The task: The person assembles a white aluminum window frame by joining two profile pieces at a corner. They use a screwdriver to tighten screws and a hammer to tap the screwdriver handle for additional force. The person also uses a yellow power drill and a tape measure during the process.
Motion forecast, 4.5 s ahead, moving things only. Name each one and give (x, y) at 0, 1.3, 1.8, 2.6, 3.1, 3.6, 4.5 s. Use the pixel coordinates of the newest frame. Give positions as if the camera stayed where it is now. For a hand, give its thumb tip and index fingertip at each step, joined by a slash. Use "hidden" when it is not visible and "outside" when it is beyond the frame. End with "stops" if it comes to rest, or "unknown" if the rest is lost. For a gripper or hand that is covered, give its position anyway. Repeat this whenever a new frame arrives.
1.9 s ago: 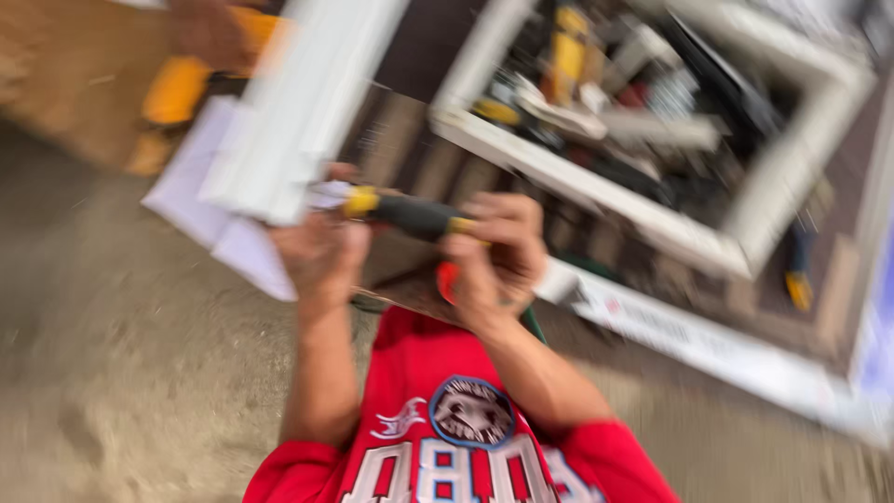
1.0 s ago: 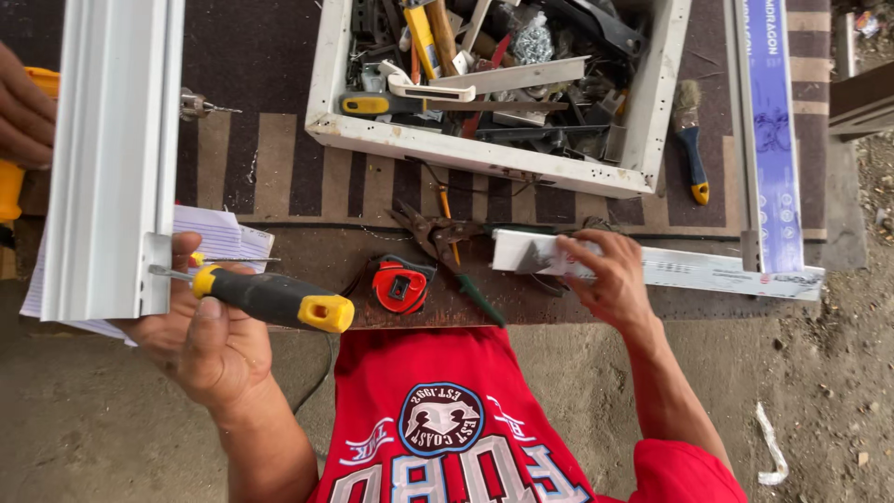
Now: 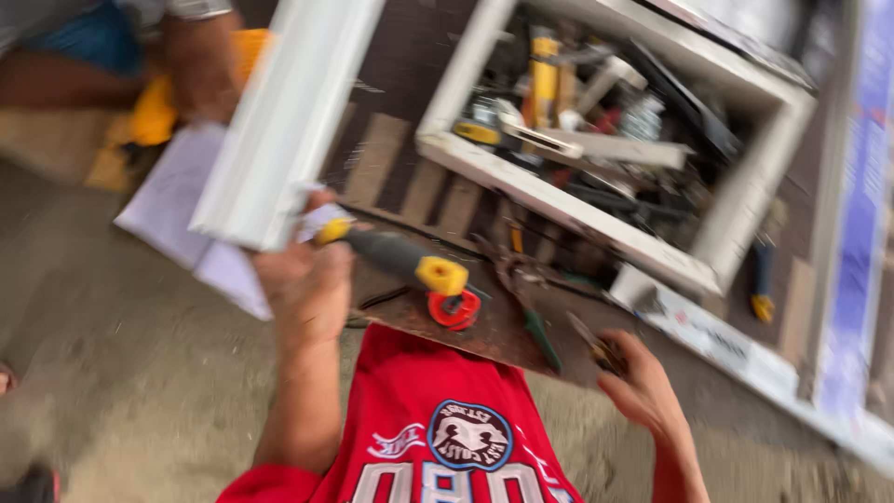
black and yellow screwdriver: (383, 251) (392, 180) (408, 165) (398, 166) (403, 156) (410, 185) (402, 166)
black and yellow handled pliers: (598, 348) (565, 237) (531, 232) (538, 247) (546, 254) (554, 261) (566, 284)
white aluminum window frame: (286, 119) (233, 117) (259, 111) (253, 123) (233, 128) (236, 139) (231, 141)
left hand: (342, 245)/(267, 193) (326, 190)/(266, 141) (361, 169)/(283, 120) (342, 163)/(293, 128) (346, 150)/(284, 108) (348, 162)/(286, 107) (336, 159)/(296, 121)
right hand: (601, 375)/(599, 332) (458, 214)/(504, 185) (466, 192)/(514, 157) (466, 218)/(516, 160) (459, 233)/(513, 173) (472, 212)/(531, 173) (486, 244)/(557, 189)

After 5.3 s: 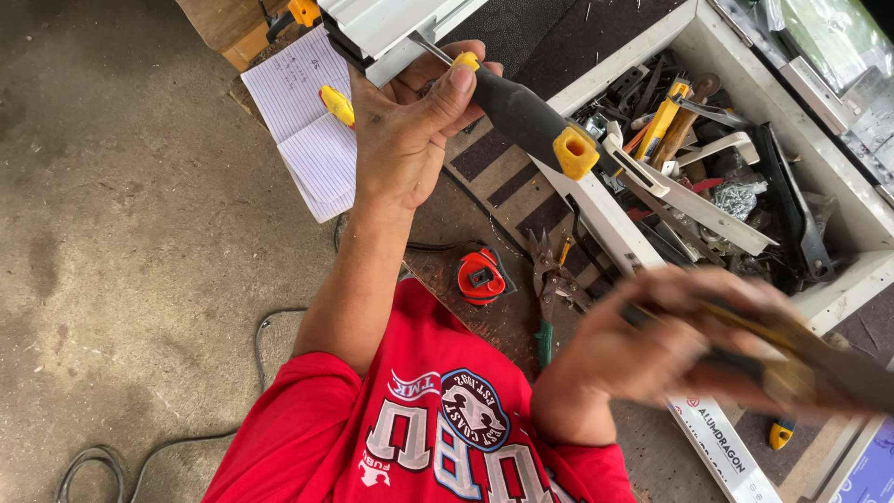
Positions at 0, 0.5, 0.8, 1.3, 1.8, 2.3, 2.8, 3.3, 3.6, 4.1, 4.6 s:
black and yellow handled pliers: (789, 366) (702, 272) (787, 292) (673, 159) (663, 177) (666, 173) (779, 307) (734, 249) (671, 139) (670, 162) (809, 344)
white aluminum window frame: (391, 25) (388, 20) (388, 20) (388, 26) (389, 34) (387, 36) (380, 32) (382, 7) (384, 14) (388, 29) (380, 29)
left hand: (463, 75)/(451, 36) (449, 63)/(446, 24) (469, 68)/(454, 20) (464, 80)/(437, 20) (469, 84)/(438, 28) (468, 83)/(444, 38) (455, 66)/(452, 45) (456, 49)/(452, 27) (459, 59)/(450, 25) (471, 81)/(436, 20) (466, 76)/(438, 24)
right hand: (713, 374)/(770, 324) (619, 268)/(712, 249) (683, 269)/(781, 268) (558, 158)/(737, 163) (555, 178)/(723, 179) (553, 174)/(729, 174) (686, 279)/(853, 320) (594, 224)/(737, 230) (554, 154)/(723, 151) (560, 156)/(731, 162) (762, 331)/(867, 349)

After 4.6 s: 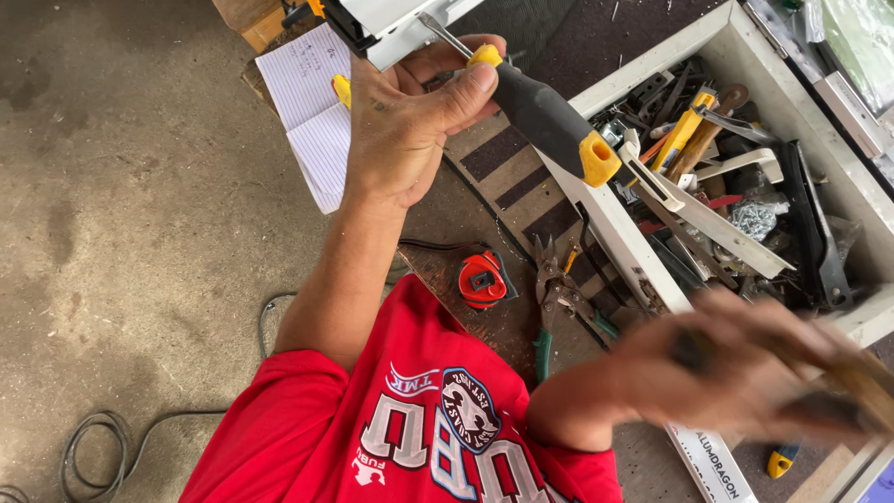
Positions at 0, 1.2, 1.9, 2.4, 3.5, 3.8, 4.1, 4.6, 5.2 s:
black and yellow screwdriver: (535, 110) (556, 109) (551, 94) (530, 88) (563, 93) (561, 100) stops
black and yellow handled pliers: (824, 380) (737, 192) (818, 263) (710, 243) (743, 139) (742, 138) (738, 144) (726, 136) (663, 212)
white aluminum window frame: (395, 21) (417, 7) (404, 16) outside (413, 8) (413, 13) (416, 14) (415, 13) (408, 9)
left hand: (482, 74)/(457, 18) (500, 66)/(482, 15) (486, 55)/(475, 21) (468, 47)/(454, 7) (494, 62)/(474, 5) (497, 63)/(469, 1) (498, 60)/outside (496, 61)/(462, 1) (496, 52)/(476, 8)
right hand: (775, 361)/(887, 390) (619, 162)/(837, 205) (711, 252)/(819, 270) (605, 228)/(749, 240) (623, 130)/(813, 147) (639, 127)/(816, 144) (630, 141)/(809, 139) (628, 137)/(825, 143) (564, 219)/(740, 216)

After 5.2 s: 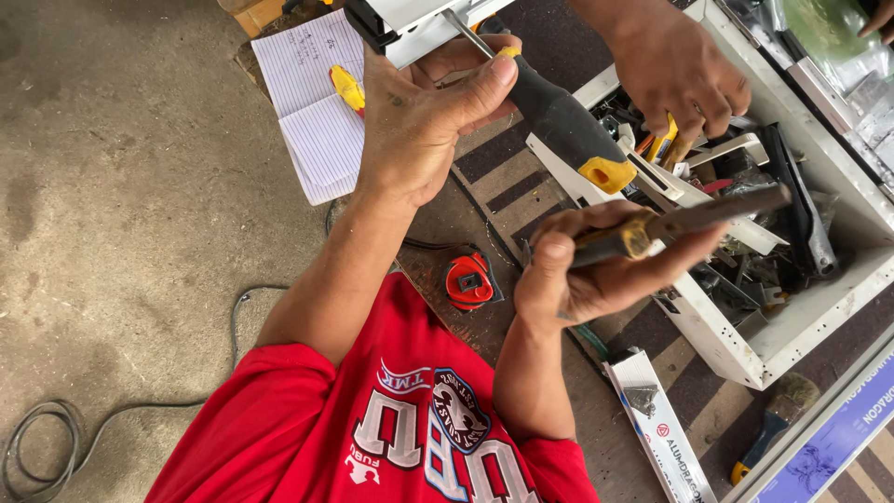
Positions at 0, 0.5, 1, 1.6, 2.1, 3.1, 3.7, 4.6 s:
black and yellow screwdriver: (557, 117) (560, 113) (558, 120) (557, 122) (555, 122) (535, 111) (558, 136) (566, 134)
black and yellow handled pliers: (650, 232) (629, 216) (611, 229) (604, 236) (594, 239) (689, 229) (701, 226) (720, 224)
white aluminum window frame: (419, 20) (424, 17) (426, 24) (427, 27) (426, 28) outside (438, 20) (449, 18)
left hand: (501, 68)/(485, 24) (505, 67)/(481, 11) (507, 71)/(483, 18) (506, 72)/(484, 22) (503, 73)/(491, 32) (486, 62)/(460, 1) (503, 83)/(459, 12) (509, 80)/(469, 5)
right hand: (557, 232)/(718, 240) (539, 213)/(700, 198) (542, 209)/(706, 193) (516, 240)/(685, 227) (511, 247)/(677, 229) (601, 221)/(769, 249) (612, 204)/(776, 242) (617, 221)/(792, 248)

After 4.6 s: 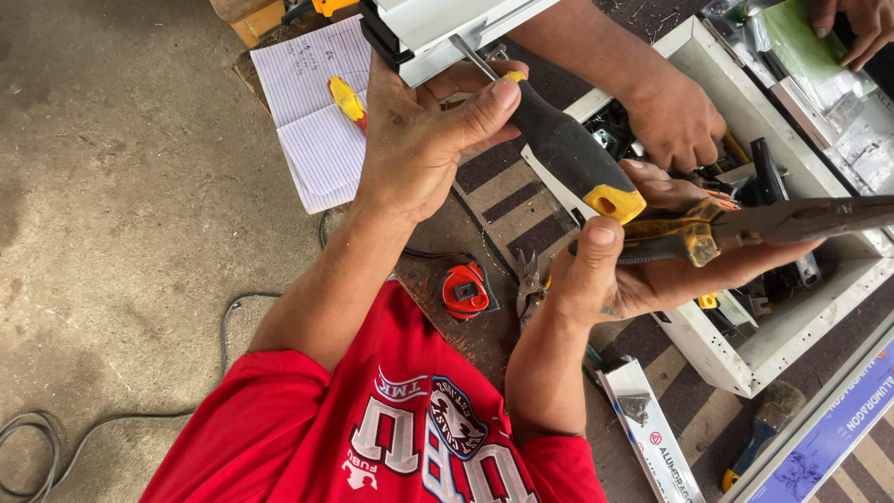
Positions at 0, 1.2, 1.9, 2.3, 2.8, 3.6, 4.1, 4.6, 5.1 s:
black and yellow screwdriver: (560, 142) (566, 137) (565, 127) (561, 125) (556, 112) (556, 133) (545, 135) (537, 132) (512, 106)
black and yellow handled pliers: (712, 231) (709, 243) (739, 269) (718, 243) (692, 211) (685, 211) (671, 208) (746, 339) (589, 259)
white aluminum window frame: (444, 28) (449, 7) (445, 18) (432, 22) (436, 5) (444, 22) (439, 21) (428, 23) outside
left hand: (504, 90)/(464, 16) (519, 79)/(476, 1) (508, 69)/(485, 19) (496, 60)/(477, 21) (503, 55)/(485, 14) (507, 95)/(465, 17) (497, 92)/(455, 15) (488, 84)/(449, 12) (498, 43)/outside
right hand: (612, 228)/(783, 254) (614, 205)/(796, 266) (652, 262)/(843, 303) (610, 268)/(792, 269) (586, 179)/(758, 210) (598, 178)/(736, 215) (575, 187)/(723, 196) (672, 310)/(749, 322) (532, 220)/(679, 232)

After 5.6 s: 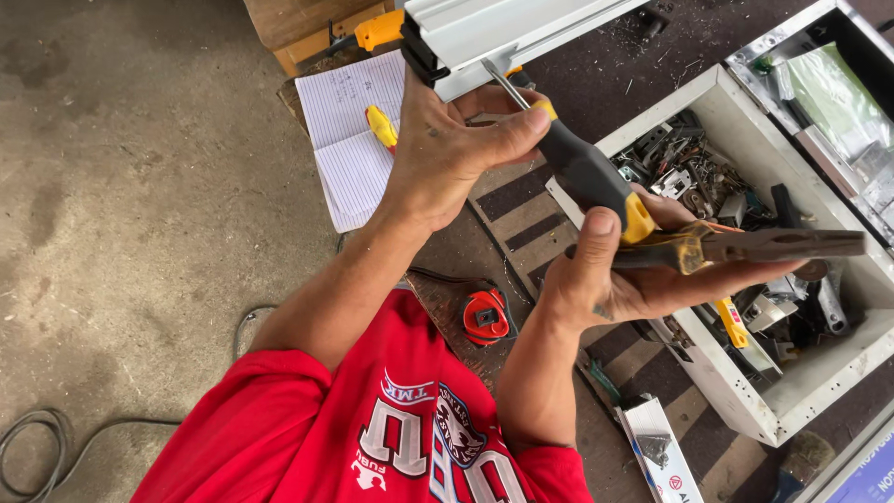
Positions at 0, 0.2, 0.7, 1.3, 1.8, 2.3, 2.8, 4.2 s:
black and yellow screwdriver: (580, 165) (582, 170) (580, 166) (566, 162) (575, 161) (604, 166) (593, 168) (572, 157)
black and yellow handled pliers: (698, 249) (700, 256) (703, 241) (846, 473) (734, 302) (752, 233) (745, 232) (853, 477)
white aluminum window frame: (503, 34) (501, 43) (501, 45) (483, 50) (504, 34) (505, 52) (500, 55) (477, 62)
left hand: (535, 118)/(515, 51) (538, 124)/(515, 57) (531, 123)/(499, 51) (519, 114)/(503, 61) (528, 105)/(498, 38) (551, 118)/(515, 50) (543, 123)/(491, 41) (521, 107)/(491, 58)
right hand: (608, 219)/(772, 272) (614, 223)/(779, 282) (605, 209)/(777, 262) outside (629, 269)/(784, 308) (673, 202)/(831, 246) (663, 200)/(827, 246) outside/(858, 454)

